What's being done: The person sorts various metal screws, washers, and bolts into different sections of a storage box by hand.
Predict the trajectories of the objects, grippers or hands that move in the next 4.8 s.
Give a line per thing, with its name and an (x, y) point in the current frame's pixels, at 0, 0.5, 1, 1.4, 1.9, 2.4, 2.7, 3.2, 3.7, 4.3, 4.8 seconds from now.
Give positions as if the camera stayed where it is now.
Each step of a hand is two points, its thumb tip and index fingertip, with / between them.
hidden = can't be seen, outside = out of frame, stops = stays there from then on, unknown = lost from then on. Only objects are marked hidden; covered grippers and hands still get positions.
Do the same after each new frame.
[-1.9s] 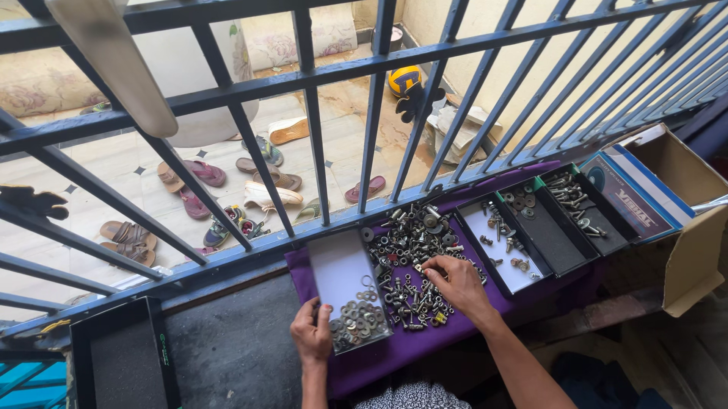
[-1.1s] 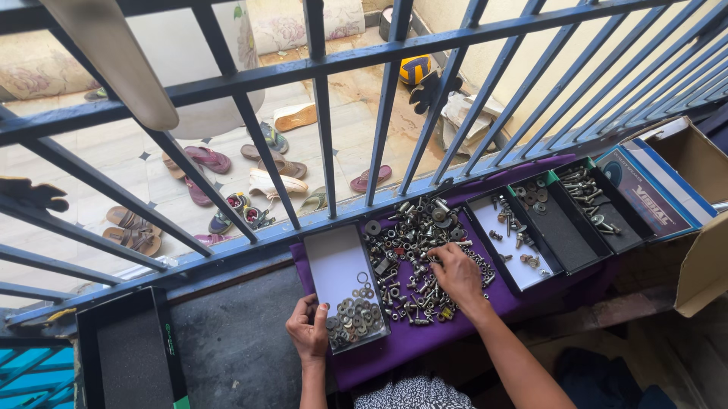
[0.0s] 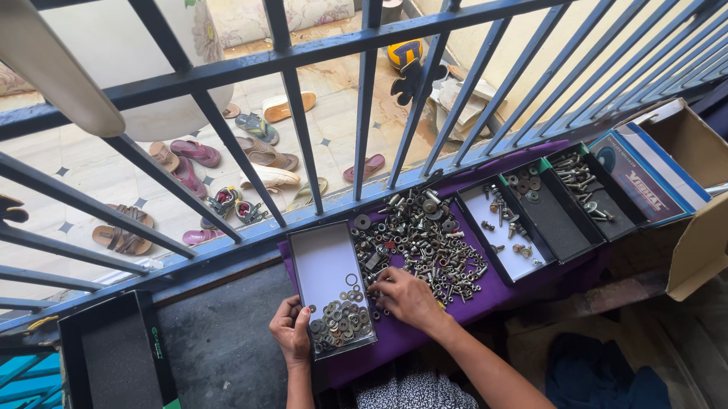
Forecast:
shallow white-lined box of washers: (332, 290) (325, 292) (307, 297) (309, 299) (306, 296) (317, 299) (319, 299) (319, 297) (319, 291) stops
left hand: (305, 308)/(305, 298) (295, 311)/(296, 301) (280, 321)/(285, 311) (281, 323)/(283, 312) (278, 321)/(281, 311) (290, 318)/(290, 309) (293, 318)/(290, 309) (294, 316)/(290, 308) (298, 307)/(293, 308) stops
right hand: (377, 303)/(373, 290) (405, 267)/(397, 254) (351, 311)/(347, 294) (368, 295)/(367, 286) (409, 263)/(404, 258) (390, 270)/(385, 260) (388, 283)/(359, 258) (401, 290)/(392, 291) (413, 285)/(393, 280) (389, 287)/(387, 264) (409, 264)/(400, 252)

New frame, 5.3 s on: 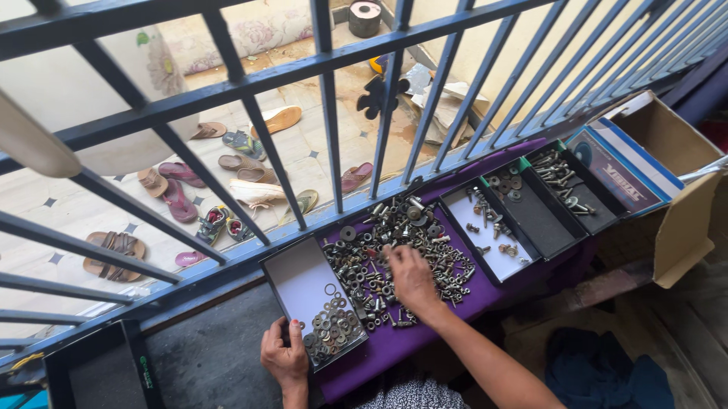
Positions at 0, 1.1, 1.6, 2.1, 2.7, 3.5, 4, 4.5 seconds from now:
right hand: (403, 269)/(389, 246) (414, 274)/(398, 264) (405, 278)/(389, 268) (420, 264)/(407, 268) (397, 262)/(400, 258) (416, 255)/(409, 248) (418, 249)/(410, 243) (416, 255)/(417, 253)

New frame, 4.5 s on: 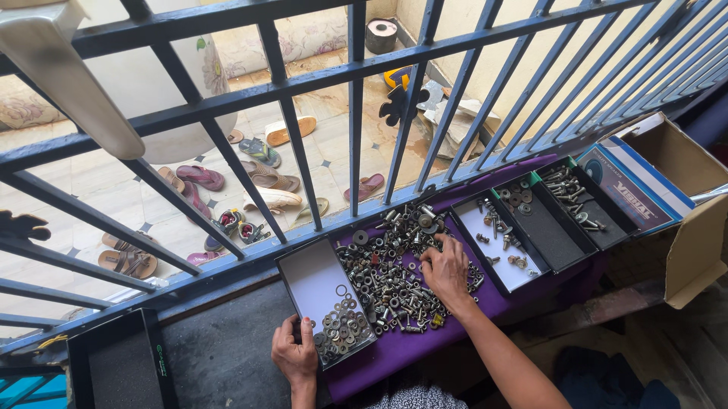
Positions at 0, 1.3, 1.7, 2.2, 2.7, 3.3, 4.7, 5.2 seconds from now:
shallow white-lined box of washers: (326, 302) (328, 301) (327, 301) (327, 300) (329, 301) (323, 305) (339, 298) (341, 297)
left hand: (305, 318)/(299, 318) (305, 317)/(300, 316) (305, 317)/(299, 316) (306, 317)/(301, 317) (307, 317)/(301, 317) (304, 322)/(297, 320) (316, 314)/(314, 312) (320, 313)/(317, 313)
right hand: (425, 262)/(425, 260) (414, 267)/(405, 266) (399, 260)/(404, 257) (374, 283)/(375, 276) (438, 264)/(428, 250) (442, 264)/(428, 254) (411, 265)/(410, 263) (427, 265)/(421, 260)

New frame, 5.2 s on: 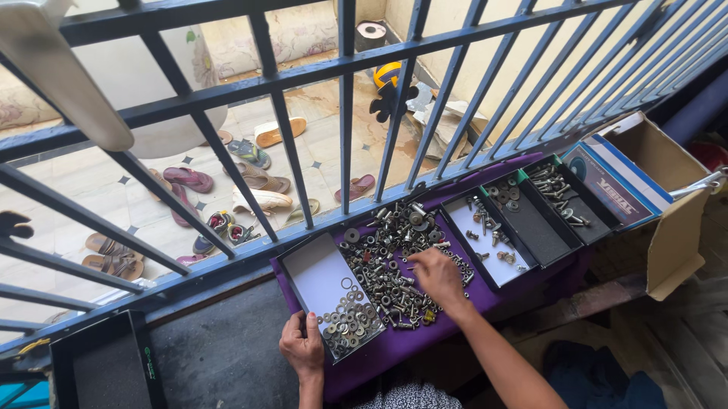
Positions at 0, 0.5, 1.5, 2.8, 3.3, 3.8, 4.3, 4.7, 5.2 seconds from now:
small metal washer: hidden hidden hidden hidden hidden hidden (407, 264) (378, 274) hidden
right hand: (416, 263)/(410, 258) (410, 252)/(402, 248) (386, 262)/(391, 257) outside (433, 259)/(440, 256) (421, 262)/(430, 257) (406, 263)/(412, 269) (384, 278)/(375, 273) (430, 256)/(422, 251)

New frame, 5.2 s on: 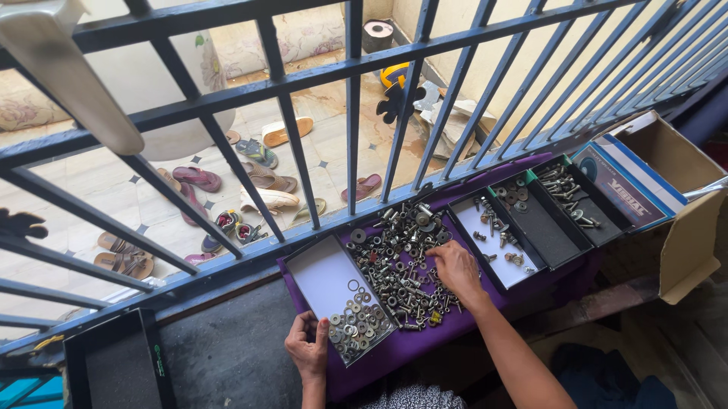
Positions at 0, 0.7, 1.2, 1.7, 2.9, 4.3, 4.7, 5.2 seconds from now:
right hand: (437, 257)/(428, 252) (419, 273)/(426, 271) (396, 298)/(401, 296) (433, 281)/(429, 272) (389, 292)/(378, 288) (445, 263)/(440, 256) (436, 262)/(440, 256) (433, 251)/(433, 250)

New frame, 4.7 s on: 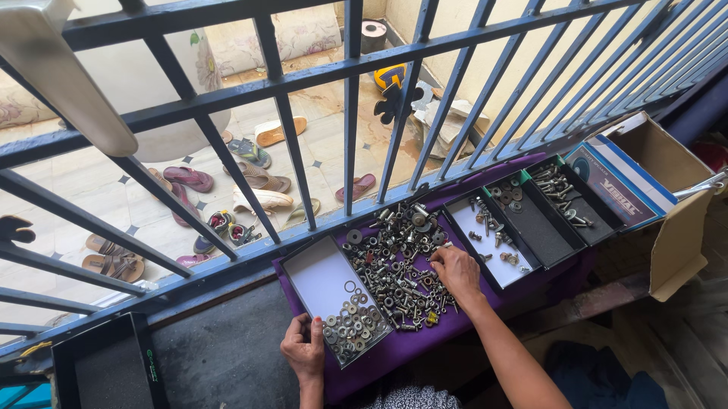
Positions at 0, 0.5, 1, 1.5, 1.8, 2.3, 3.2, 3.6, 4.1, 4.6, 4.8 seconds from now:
small metal washer: hidden hidden hidden hidden hidden hidden hidden (418, 262) (384, 265) hidden hidden
right hand: (431, 264)/(435, 258) (428, 253)/(428, 252) (425, 253)/(423, 251) (439, 260)/(428, 260) (424, 265)/(422, 249) (425, 266)/(426, 257) (428, 263)/(429, 257) (418, 264)/(423, 255) (388, 278)/(382, 263) (419, 263)/(425, 254) (417, 262)/(423, 256)

